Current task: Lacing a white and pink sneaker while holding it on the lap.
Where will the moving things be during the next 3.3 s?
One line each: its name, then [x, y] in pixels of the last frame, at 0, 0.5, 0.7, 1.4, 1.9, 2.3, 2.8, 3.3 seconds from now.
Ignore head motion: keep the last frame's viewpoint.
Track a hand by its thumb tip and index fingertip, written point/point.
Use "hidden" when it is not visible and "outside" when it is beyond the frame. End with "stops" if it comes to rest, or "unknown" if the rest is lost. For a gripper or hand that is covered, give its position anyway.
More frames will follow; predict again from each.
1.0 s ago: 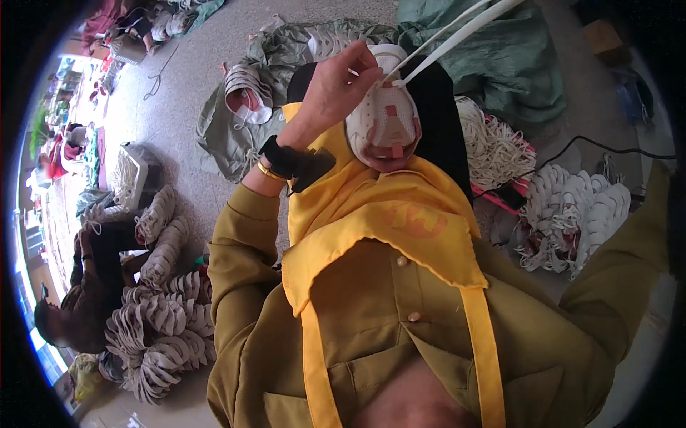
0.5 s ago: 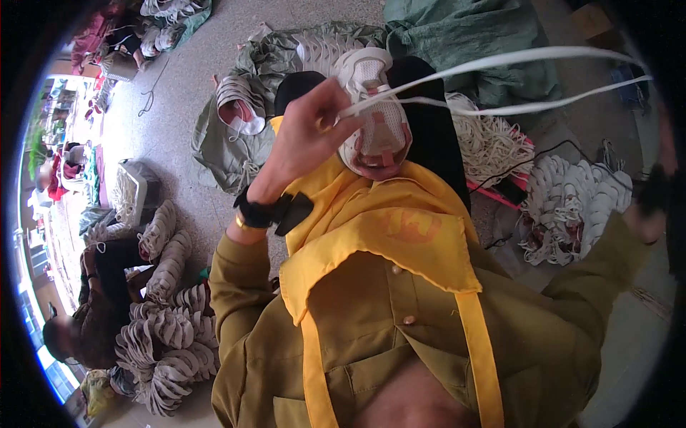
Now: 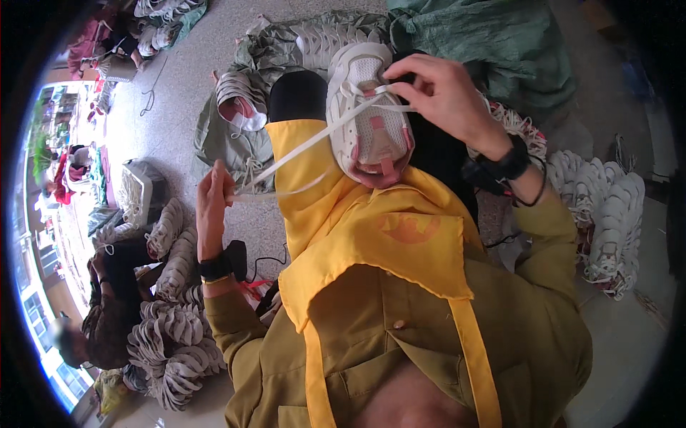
white flat shoelace: [352, 113] [363, 105] [365, 104] [366, 106] [369, 106] [375, 104] [374, 104] [370, 107]
left hand: [228, 167]/[230, 180] [348, 94]/[335, 92] [346, 97]/[341, 93] [352, 96]/[344, 103] [356, 110]/[345, 100] [355, 110]/[347, 97] [359, 116]/[349, 113] [341, 133]/[329, 134]
right hand: [396, 87]/[393, 74] [385, 87]/[392, 81] [384, 88]/[391, 81] [388, 80]/[391, 86] [389, 105]/[402, 98] [415, 106]/[424, 102] [399, 113]/[410, 99] [395, 111]/[400, 104]

